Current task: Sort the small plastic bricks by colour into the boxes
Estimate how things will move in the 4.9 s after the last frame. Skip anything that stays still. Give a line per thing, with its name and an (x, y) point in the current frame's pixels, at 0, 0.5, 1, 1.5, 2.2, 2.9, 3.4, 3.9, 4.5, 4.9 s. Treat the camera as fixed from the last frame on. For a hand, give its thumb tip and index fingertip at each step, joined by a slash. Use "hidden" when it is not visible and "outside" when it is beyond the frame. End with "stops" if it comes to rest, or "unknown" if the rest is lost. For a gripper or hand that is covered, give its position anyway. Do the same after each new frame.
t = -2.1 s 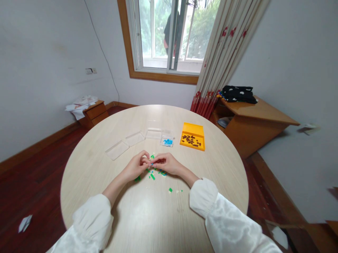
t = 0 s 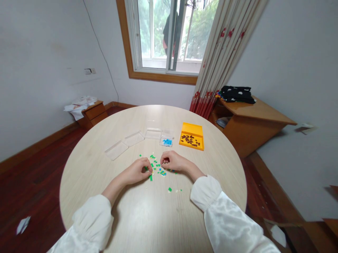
tiny blue brick: (162, 165) (163, 152) (165, 148) (171, 142) hidden hidden hidden hidden hidden hidden
tiny blue brick: (152, 171) (150, 164) (150, 162) (149, 160) (151, 161) (166, 147) (171, 142) hidden hidden hidden
left hand: (151, 172)/(152, 175) (151, 165)/(150, 166) (151, 162)/(151, 166) (150, 161)/(150, 163) (153, 161)/(150, 161) (154, 161)/(151, 164) (153, 160)/(150, 163) (152, 163)/(152, 165) stops
right hand: (164, 166)/(161, 167) (162, 154)/(165, 152) (163, 150)/(165, 149) (171, 142)/(172, 140) (152, 163)/(150, 159) (164, 148)/(166, 148) (171, 142)/(171, 140) (165, 151)/(165, 151) (163, 171)/(158, 171) (160, 169)/(159, 169)

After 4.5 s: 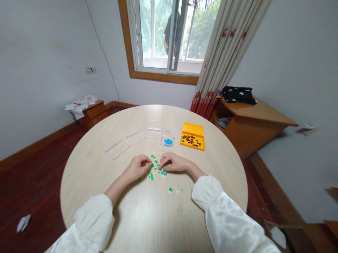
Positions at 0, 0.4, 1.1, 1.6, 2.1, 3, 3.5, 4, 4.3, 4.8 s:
tiny blue brick: (160, 169) (160, 167) (167, 147) (172, 143) hidden hidden hidden hidden hidden hidden
tiny blue brick: hidden hidden hidden hidden (138, 172) (140, 169) (144, 163) (157, 155) (160, 150) (171, 142)
left hand: (151, 164)/(152, 166) (152, 164)/(152, 166) (139, 171)/(137, 172) (138, 177)/(134, 177) (136, 176)/(136, 177) (137, 172)/(138, 173) (142, 165)/(142, 165) (159, 154)/(155, 156) (161, 152)/(160, 154) (161, 170)/(166, 173)
right hand: (164, 170)/(158, 171) (161, 169)/(160, 168) (167, 149)/(167, 147) (172, 144)/(171, 144) (173, 144)/(170, 141) (173, 144)/(169, 142) (165, 151)/(160, 151) (157, 157)/(154, 155) (162, 151)/(160, 152) (171, 143)/(171, 143)

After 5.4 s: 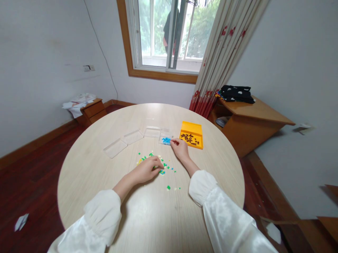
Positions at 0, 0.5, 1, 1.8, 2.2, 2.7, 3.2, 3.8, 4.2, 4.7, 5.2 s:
tiny blue brick: hidden hidden (162, 174) (157, 156) (157, 156) (158, 158) (163, 147) (169, 141) hidden hidden hidden
left hand: (160, 169)/(164, 172) (160, 171)/(162, 174) (162, 174)/(163, 175) (155, 157)/(154, 159) (157, 156)/(154, 158) (159, 158)/(155, 161) (160, 162)/(158, 164) (166, 174)/(169, 174) (165, 172)/(166, 174) (167, 175)/(168, 173) (167, 174)/(168, 174)
right hand: (171, 142)/(169, 142) (171, 143)/(168, 143) (170, 143)/(167, 143) (158, 155)/(156, 156) (157, 158)/(157, 157) (159, 160)/(159, 158) (164, 149)/(163, 147) (168, 142)/(168, 141) (169, 140)/(170, 139) stops

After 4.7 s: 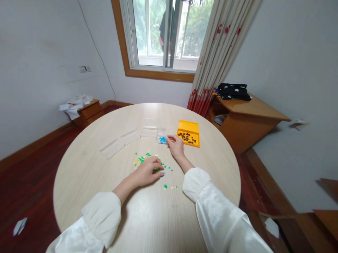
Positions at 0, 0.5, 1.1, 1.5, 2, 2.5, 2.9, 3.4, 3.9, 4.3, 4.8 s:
tiny blue brick: (163, 174) (163, 172) (161, 167) (149, 153) (149, 152) (168, 138) hidden hidden hidden hidden hidden
tiny blue brick: hidden hidden (161, 175) (161, 175) (161, 175) (161, 175) (161, 175) (161, 175) (152, 153) (149, 151) (154, 148)
left hand: (163, 173)/(164, 172) (163, 172)/(164, 172) (159, 166)/(160, 169) (150, 153)/(150, 155) (150, 152)/(149, 155) (154, 156)/(153, 162) (159, 168)/(162, 170) (160, 173)/(162, 177) (152, 153)/(152, 156) (150, 151)/(151, 153) (150, 149)/(146, 158)
right hand: (165, 138)/(167, 137) (165, 138)/(165, 137) (165, 138)/(164, 139) (155, 151)/(151, 150) (150, 153)/(149, 154) (169, 137)/(168, 138) (168, 138)/(167, 138) (167, 138)/(166, 138) (157, 145)/(155, 146) (150, 153)/(148, 152) (154, 148)/(153, 149)

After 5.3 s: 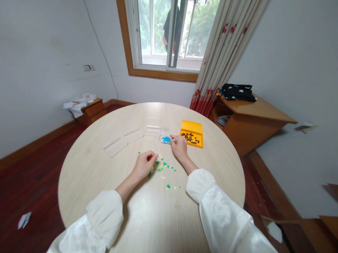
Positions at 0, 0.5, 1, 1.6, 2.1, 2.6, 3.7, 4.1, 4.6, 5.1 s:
tiny blue brick: (172, 167) (172, 168) (171, 168) (153, 149) (153, 150) (170, 138) hidden hidden hidden hidden
tiny blue brick: hidden hidden hidden hidden hidden hidden (165, 165) (153, 150) (153, 150) (171, 139)
left hand: (158, 155)/(156, 162) (169, 169)/(174, 166) (169, 169)/(172, 170) (153, 149)/(155, 150) (154, 149)/(156, 152) (162, 162)/(167, 161) (164, 165)/(166, 166) (152, 151)/(153, 153) (155, 150)/(154, 152) (146, 145)/(144, 154)
right hand: (171, 138)/(169, 137) (170, 138)/(168, 137) (169, 138)/(168, 137) (161, 145)/(157, 145) (155, 151)/(152, 151) (171, 138)/(169, 138) (170, 139)/(168, 137) (164, 143)/(161, 143) (153, 151)/(151, 151) (170, 139)/(170, 140)

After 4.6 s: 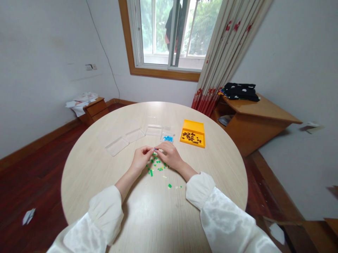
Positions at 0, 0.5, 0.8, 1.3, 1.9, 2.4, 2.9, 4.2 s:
small clear box of blue bricks: (168, 136) (168, 136) (168, 136) (168, 137) (173, 135) (178, 134) stops
clear rectangular plastic box: (117, 145) (117, 145) (117, 145) (117, 145) (117, 145) (117, 145) (117, 145) (99, 138)
tiny blue brick: (155, 149) (172, 139) hidden hidden hidden hidden hidden hidden
left hand: (157, 149)/(155, 152) (148, 144)/(146, 153) (146, 144)/(144, 152) (145, 144)/(144, 152) (143, 144)/(143, 152) (140, 143)/(140, 150) (135, 146)/(138, 144) (104, 138)/(96, 130)
right hand: (155, 151)/(153, 150) (172, 138)/(172, 139) (172, 139)/(171, 138) (170, 143)/(169, 143) (176, 140)/(174, 141) (182, 139)/(179, 139) (164, 145)/(161, 141) (161, 142)/(159, 141)

